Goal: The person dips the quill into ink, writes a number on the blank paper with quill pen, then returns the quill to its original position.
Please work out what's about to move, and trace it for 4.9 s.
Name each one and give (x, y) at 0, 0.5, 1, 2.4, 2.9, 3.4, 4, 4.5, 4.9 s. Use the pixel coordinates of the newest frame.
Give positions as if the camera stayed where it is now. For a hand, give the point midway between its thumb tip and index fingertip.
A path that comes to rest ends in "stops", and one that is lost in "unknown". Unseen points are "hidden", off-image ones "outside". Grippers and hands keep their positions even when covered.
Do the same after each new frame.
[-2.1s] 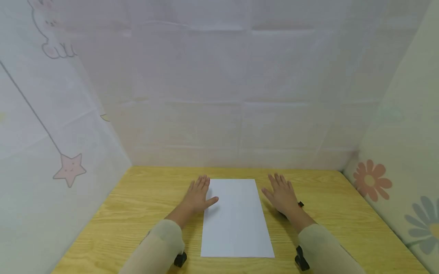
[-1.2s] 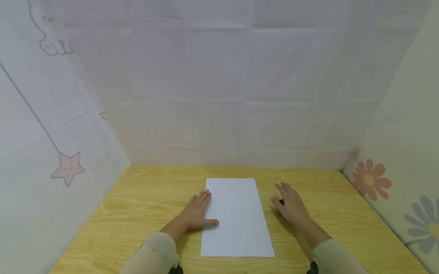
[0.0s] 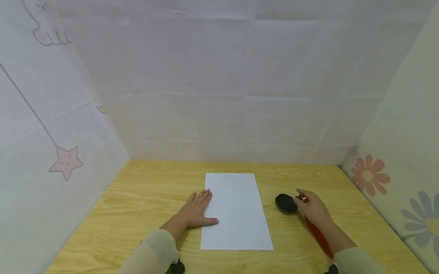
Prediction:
red feather quill pen: (316, 230) (315, 227) (315, 227) (309, 223) (304, 215) (299, 211) (297, 204) (290, 195) (290, 193)
right hand: (300, 195) (305, 200) (307, 205) (305, 198) (305, 192) (306, 188) (310, 182) (305, 181) (303, 180)

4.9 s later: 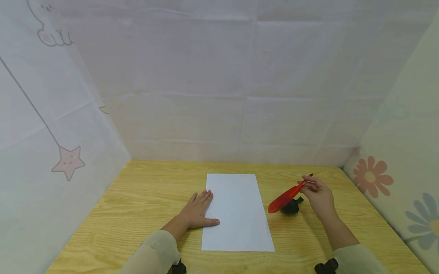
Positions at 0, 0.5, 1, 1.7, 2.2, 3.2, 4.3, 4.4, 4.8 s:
red feather quill pen: (291, 194) (300, 186) (316, 192) (326, 197) (325, 199) (313, 195) (318, 198) (317, 197) (306, 192)
right hand: (304, 181) (308, 181) (308, 179) (305, 181) (301, 185) (298, 199) (295, 195) (294, 194) (285, 188)

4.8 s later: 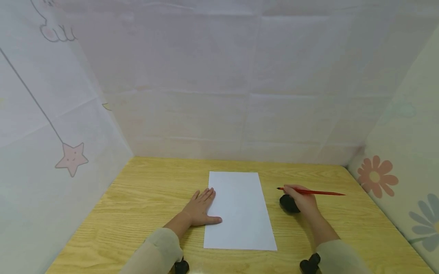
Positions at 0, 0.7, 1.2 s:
red feather quill pen: (309, 192) (286, 185) (274, 184)
right hand: (288, 187) (268, 182) (259, 181)

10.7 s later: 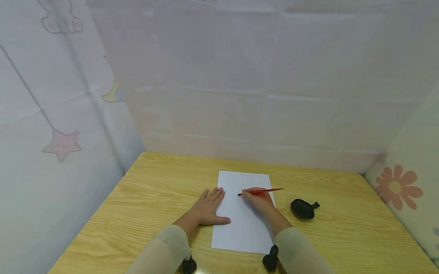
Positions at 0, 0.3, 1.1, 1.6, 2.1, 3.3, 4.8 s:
red feather quill pen: hidden (260, 191) (261, 194) (261, 195) (261, 196) (263, 198) (264, 202)

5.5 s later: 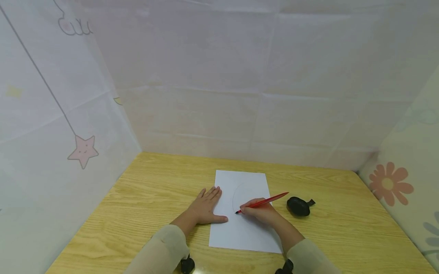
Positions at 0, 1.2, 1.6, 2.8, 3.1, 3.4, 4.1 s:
red feather quill pen: (262, 202) (266, 207) (268, 207) (274, 209) (275, 209) (276, 209) (280, 209)
right hand: (245, 211) (249, 215) (250, 216) (256, 218) (258, 218) (258, 218) (261, 217)

